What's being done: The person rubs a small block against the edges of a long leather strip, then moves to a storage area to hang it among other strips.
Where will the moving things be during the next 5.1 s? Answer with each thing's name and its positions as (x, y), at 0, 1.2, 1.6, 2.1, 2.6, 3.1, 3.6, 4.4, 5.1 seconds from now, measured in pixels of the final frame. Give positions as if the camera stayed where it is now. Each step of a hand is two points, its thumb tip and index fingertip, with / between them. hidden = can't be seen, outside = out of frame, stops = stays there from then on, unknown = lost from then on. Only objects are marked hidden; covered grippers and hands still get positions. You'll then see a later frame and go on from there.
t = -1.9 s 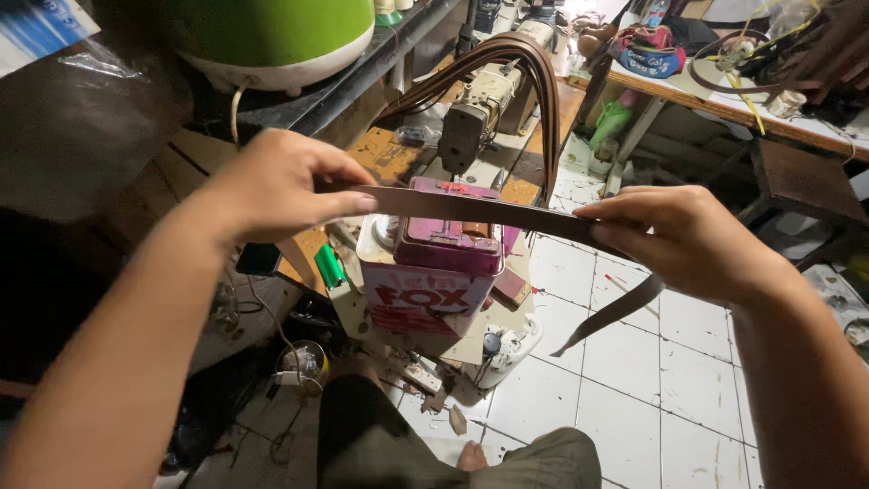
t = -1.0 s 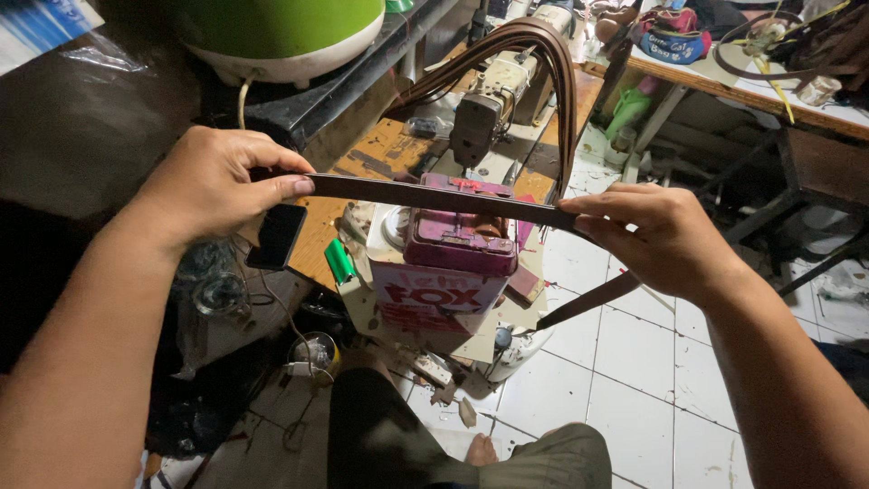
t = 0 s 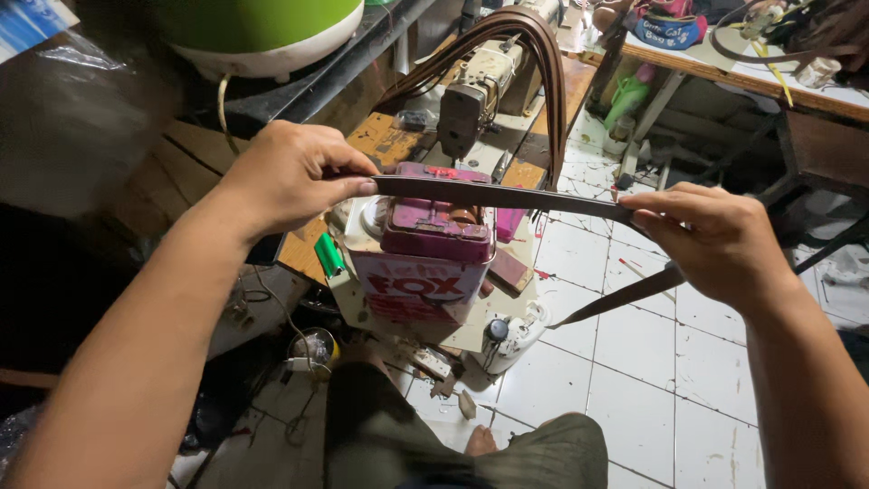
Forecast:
long brown leather strip: (557, 202) (628, 211) (642, 216) (660, 239) (614, 234) (563, 219) (518, 201) (526, 201) (573, 208)
left hand: (370, 187)/(375, 175) (452, 197)/(470, 180) (468, 199)/(484, 180) (478, 185)/(492, 173) (489, 195)/(502, 183) (437, 201)/(454, 179) (335, 181)/(345, 170) (355, 188)/(363, 175) (403, 192)/(412, 179)
right hand: (638, 215)/(627, 202) (719, 238)/(714, 219) (727, 243)/(724, 224) (741, 245)/(713, 243) (658, 234)/(640, 259) (617, 229)/(598, 215) (586, 215)/(568, 194) (592, 212)/(576, 194) (635, 220)/(621, 204)

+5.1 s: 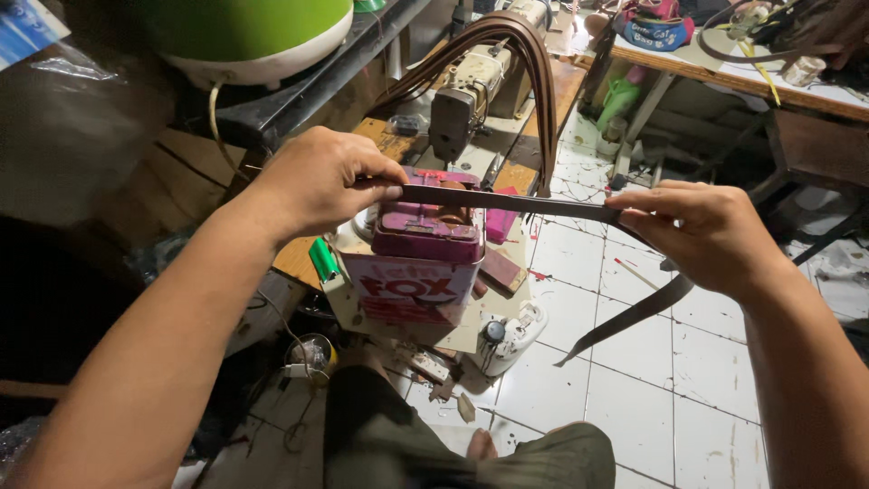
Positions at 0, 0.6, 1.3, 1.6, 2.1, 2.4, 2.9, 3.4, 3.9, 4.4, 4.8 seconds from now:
long brown leather strip: (563, 208) (606, 217) (615, 220) (618, 220) (621, 223) (637, 225) (664, 232) (684, 237) (707, 244) (740, 249) (778, 185)
left hand: (396, 195)/(404, 182) (448, 204)/(452, 189) (399, 195)/(420, 182) (385, 195)/(398, 180) (370, 193)/(378, 185) (386, 193)/(391, 181) (419, 200)/(428, 188) (416, 197)/(424, 183) (454, 198)/(462, 188) (476, 199)/(487, 189) (490, 194)/(517, 187)
right hand: (625, 219)/(611, 203) (669, 229)/(655, 215) (679, 236)/(668, 218) (683, 236)/(673, 219) (693, 240)/(684, 225) (706, 244)/(697, 228) (736, 252)/(731, 235) (749, 256)/(745, 239) (782, 264)/(780, 251) (819, 270)/(812, 256) outside

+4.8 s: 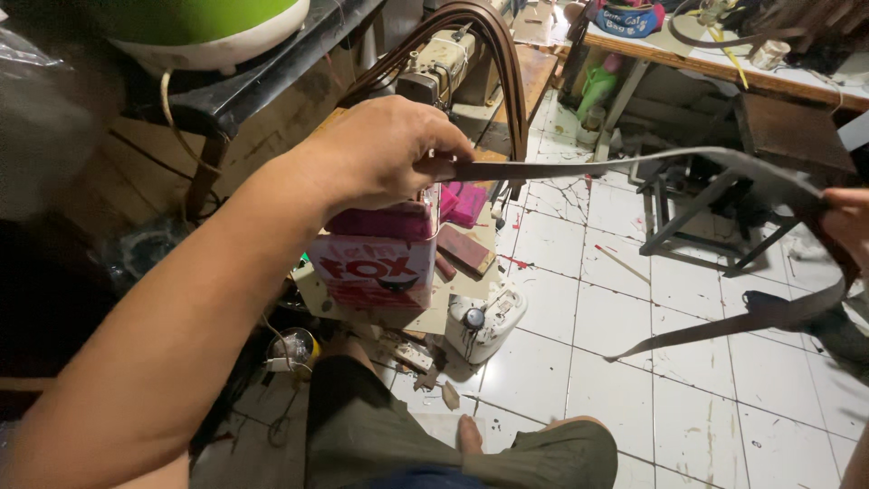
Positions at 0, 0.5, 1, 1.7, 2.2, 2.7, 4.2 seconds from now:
long brown leather strip: (726, 158) (727, 116) (700, 127) (691, 139) (704, 146) (785, 181) outside
left hand: (443, 171)/(470, 163) (408, 174)/(423, 169) (388, 166)/(395, 154) (403, 167)/(405, 160) (438, 176)/(444, 162) (501, 140)/(512, 129) unknown
right hand: (826, 216)/(825, 190) (813, 168)/(811, 148) (788, 172)/(784, 150) (778, 182)/(779, 161) (771, 201)/(771, 181) (800, 243)/(804, 228) outside

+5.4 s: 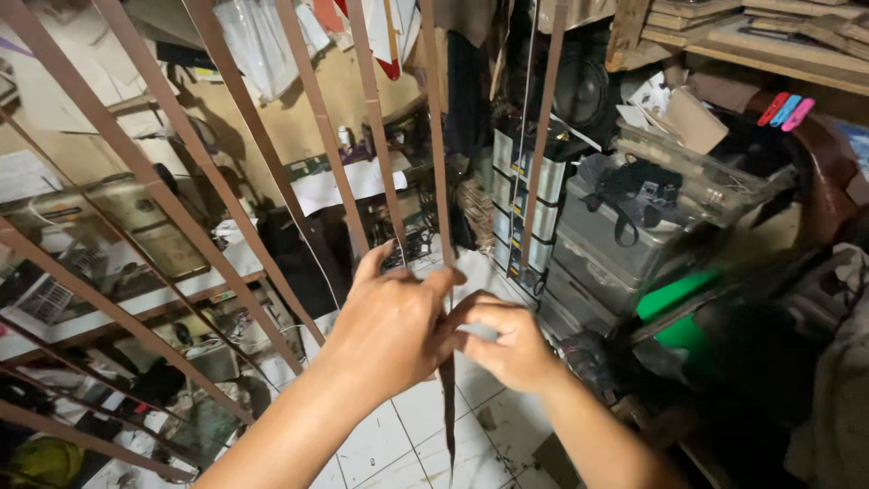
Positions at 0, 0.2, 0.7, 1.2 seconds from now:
long brown leather strip: (448, 380) (443, 359) (485, 301) (531, 246)
left hand: (447, 339)/(455, 282) (457, 310)/(466, 250) (486, 248)/(492, 233) (534, 179)/(532, 174)
right hand: (448, 334)/(444, 328) (459, 310)/(461, 301) (499, 226)/(507, 218) (529, 173)/(533, 166)

